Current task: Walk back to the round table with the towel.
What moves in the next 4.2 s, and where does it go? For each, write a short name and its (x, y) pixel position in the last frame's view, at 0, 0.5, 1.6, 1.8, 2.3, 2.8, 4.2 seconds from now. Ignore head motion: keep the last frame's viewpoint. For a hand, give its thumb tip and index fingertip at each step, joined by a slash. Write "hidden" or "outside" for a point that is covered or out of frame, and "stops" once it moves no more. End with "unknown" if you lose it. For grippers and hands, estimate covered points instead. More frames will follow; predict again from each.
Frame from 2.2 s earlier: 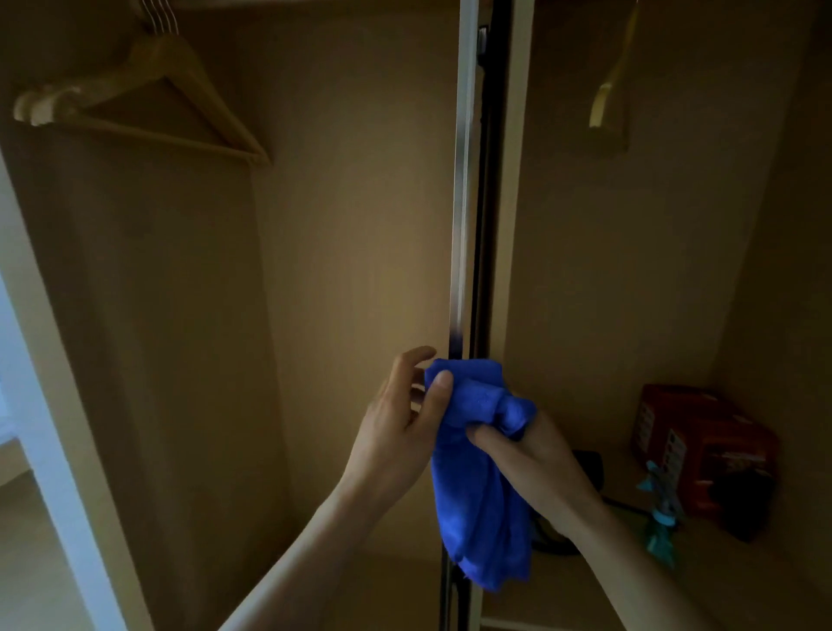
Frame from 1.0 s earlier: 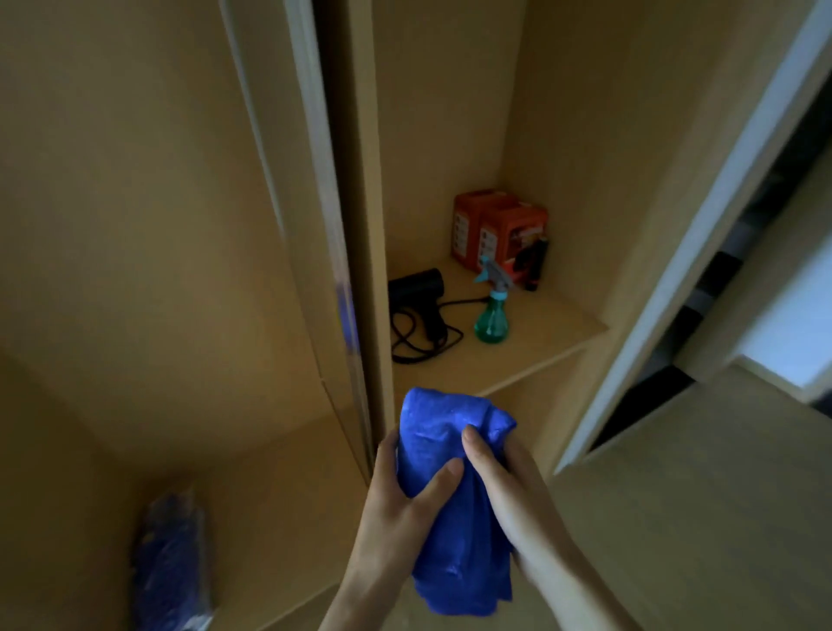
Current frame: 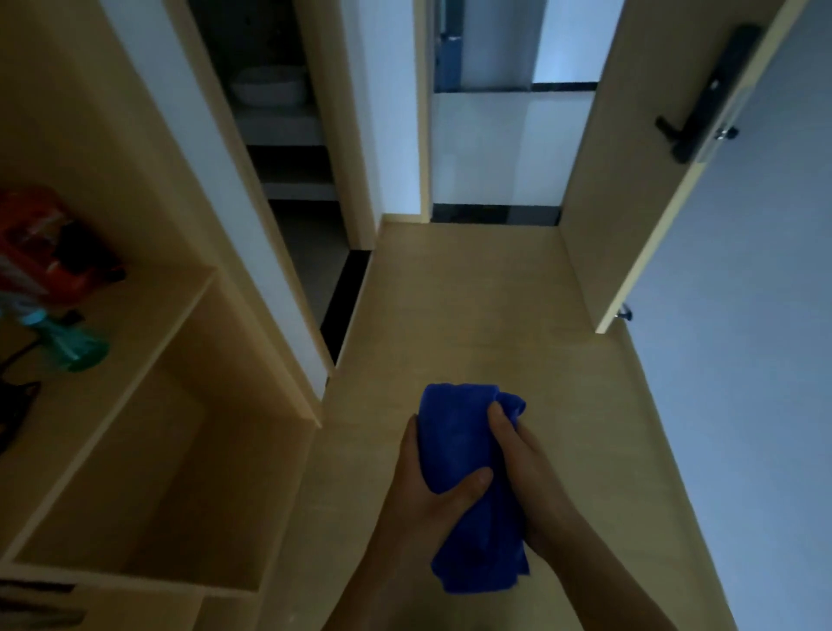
blue towel: (473, 484) (695, 540) outside outside hidden hidden hidden
left hand: (497, 467)/(440, 408) (733, 524)/(658, 431) outside unknown
right hand: (489, 401)/(463, 405) (716, 483)/(705, 464) outside unknown

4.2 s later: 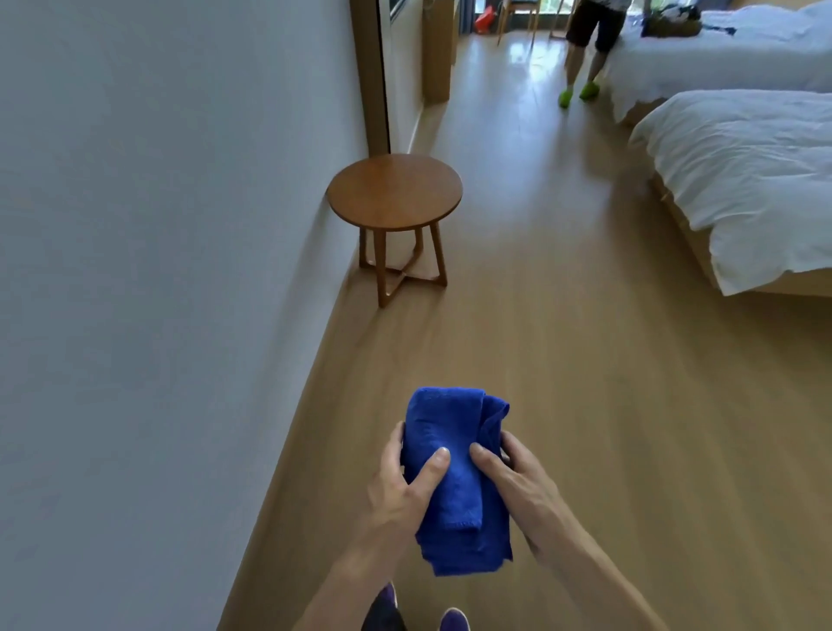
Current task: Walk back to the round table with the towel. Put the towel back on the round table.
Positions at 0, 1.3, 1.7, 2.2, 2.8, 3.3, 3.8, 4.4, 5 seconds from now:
blue towel: (458, 479) (511, 204) (516, 165) (477, 132) (471, 109) (450, 110) (420, 115) (416, 122) (410, 161)
left hand: (449, 449)/(425, 417) (502, 189)/(486, 186) (509, 145)/(492, 151) (468, 118)/(455, 122) (460, 102)/(449, 106) (439, 105)/(428, 109) (409, 114)/(400, 119) (405, 124)/(399, 127) (394, 166)/(393, 170)
right hand: (470, 445)/(464, 432) (518, 186)/(515, 186) (521, 154)/(517, 153) (481, 121)/(477, 121) (468, 102)/(465, 104) (446, 105)/(445, 108) (414, 109)/(415, 110) (407, 119)/(404, 121) (403, 157)/(398, 165)

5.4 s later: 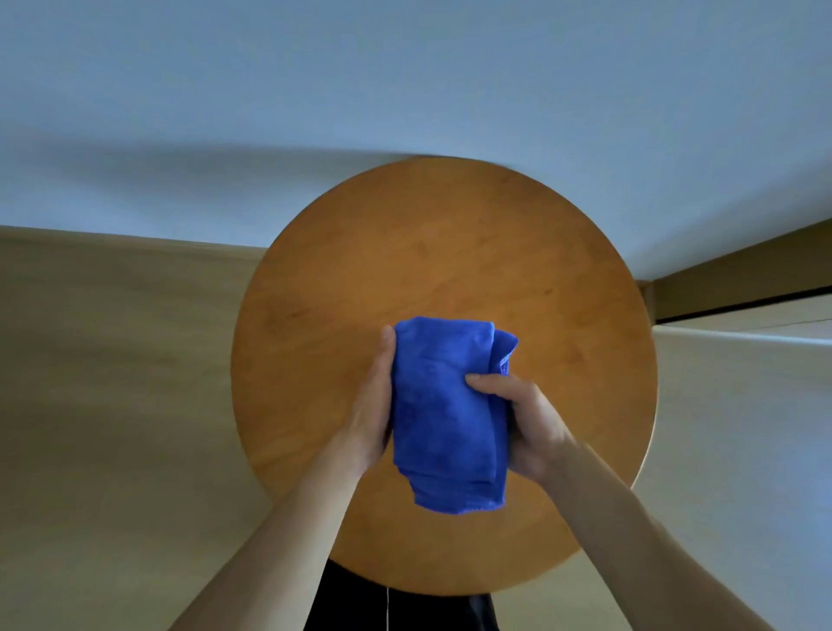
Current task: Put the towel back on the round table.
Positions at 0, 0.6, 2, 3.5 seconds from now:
blue towel: (450, 414) (449, 387) (452, 393) (450, 370)
left hand: (392, 324)/(442, 340) (411, 362)/(390, 326) (425, 401)/(414, 347) (453, 430)/(425, 352)
right hand: (461, 382)/(439, 368) (502, 363)/(519, 333) (496, 362)/(517, 393) (471, 403)/(496, 356)

